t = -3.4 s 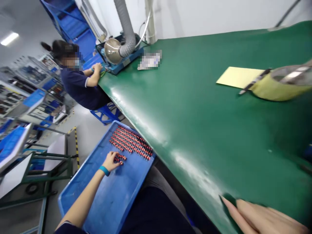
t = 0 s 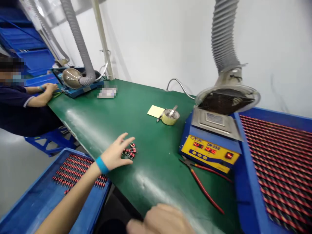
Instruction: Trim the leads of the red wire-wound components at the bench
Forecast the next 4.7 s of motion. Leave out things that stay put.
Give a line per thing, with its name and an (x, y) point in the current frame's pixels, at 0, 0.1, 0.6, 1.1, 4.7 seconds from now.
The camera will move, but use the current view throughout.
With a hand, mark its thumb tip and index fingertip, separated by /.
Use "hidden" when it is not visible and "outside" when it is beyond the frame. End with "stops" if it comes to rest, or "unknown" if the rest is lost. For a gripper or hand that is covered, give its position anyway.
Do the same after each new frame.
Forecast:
second bunch of red wire-wound components: hidden hidden (78, 195) (72, 193) (80, 165)
left hand: (130, 160)/(133, 140) (118, 154)/(115, 137) (61, 200)/(57, 188) (74, 200)/(71, 181) (85, 164)/(90, 158)

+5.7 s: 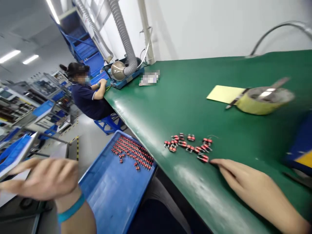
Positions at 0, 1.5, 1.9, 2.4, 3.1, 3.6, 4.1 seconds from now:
third bunch of red wire-wound components: hidden (122, 157) (122, 158) (122, 160) (115, 164) (116, 163) (117, 149)

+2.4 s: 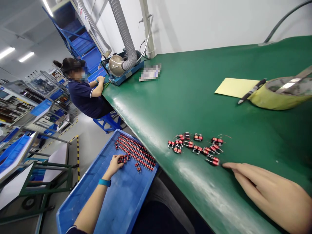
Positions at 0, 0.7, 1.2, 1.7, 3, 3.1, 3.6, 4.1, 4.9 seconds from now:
third bunch of red wire-wound components: (122, 160) (116, 164) (117, 163) (117, 150) (203, 155) (203, 155) (203, 155) (203, 155) hidden
fourth bunch of red wire-wound components: hidden hidden hidden hidden (132, 162) (132, 162) (125, 163) (135, 167) (125, 164)
left hand: (124, 162)/(123, 156) (119, 169)/(119, 159) (117, 169)/(119, 157) (122, 155)/(119, 142) (114, 145)/(118, 140) (129, 159)/(129, 152) (126, 165)/(128, 161) (138, 170)/(136, 160) (130, 165)/(129, 159)
right hand: (235, 173)/(224, 167) (235, 173)/(224, 167) (238, 171)/(224, 167) (239, 171)/(223, 167) (241, 169)/(231, 166) (241, 170)/(230, 167) (236, 170)/(229, 166) (239, 170)/(229, 166) (243, 169)/(229, 166)

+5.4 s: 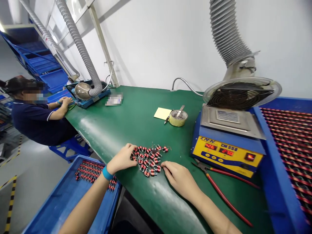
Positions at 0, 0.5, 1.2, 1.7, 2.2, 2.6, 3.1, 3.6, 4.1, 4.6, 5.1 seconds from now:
pair of red wire-wound components: hidden hidden (143, 168) (193, 143) outside (274, 135) (289, 140) (284, 157) (282, 155) (281, 155) (284, 151)
left hand: (136, 161)/(140, 147) (119, 167)/(121, 160) (143, 174)/(143, 165) (192, 152)/(192, 143) outside (252, 104)/(250, 112) outside/(298, 110) outside/(311, 124) outside outside outside
right hand: (166, 167)/(161, 168) (166, 167)/(161, 168) (167, 169)/(161, 169) (234, 147)/(212, 141) outside (291, 135)/(282, 134) outside unknown

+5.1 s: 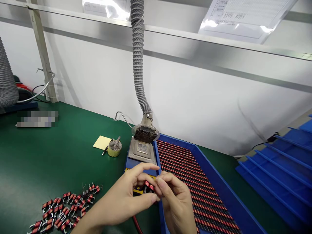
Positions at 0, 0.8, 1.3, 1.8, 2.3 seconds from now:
pair of red wire-wound components: (149, 187) (138, 180) stops
left hand: (158, 194)/(160, 169) (153, 177)/(153, 188) (152, 174)/(152, 183) stops
right hand: (158, 178)/(158, 188) (155, 179)/(153, 185) (158, 181)/(157, 179) (156, 181)/(155, 174) (156, 183)/(158, 181)

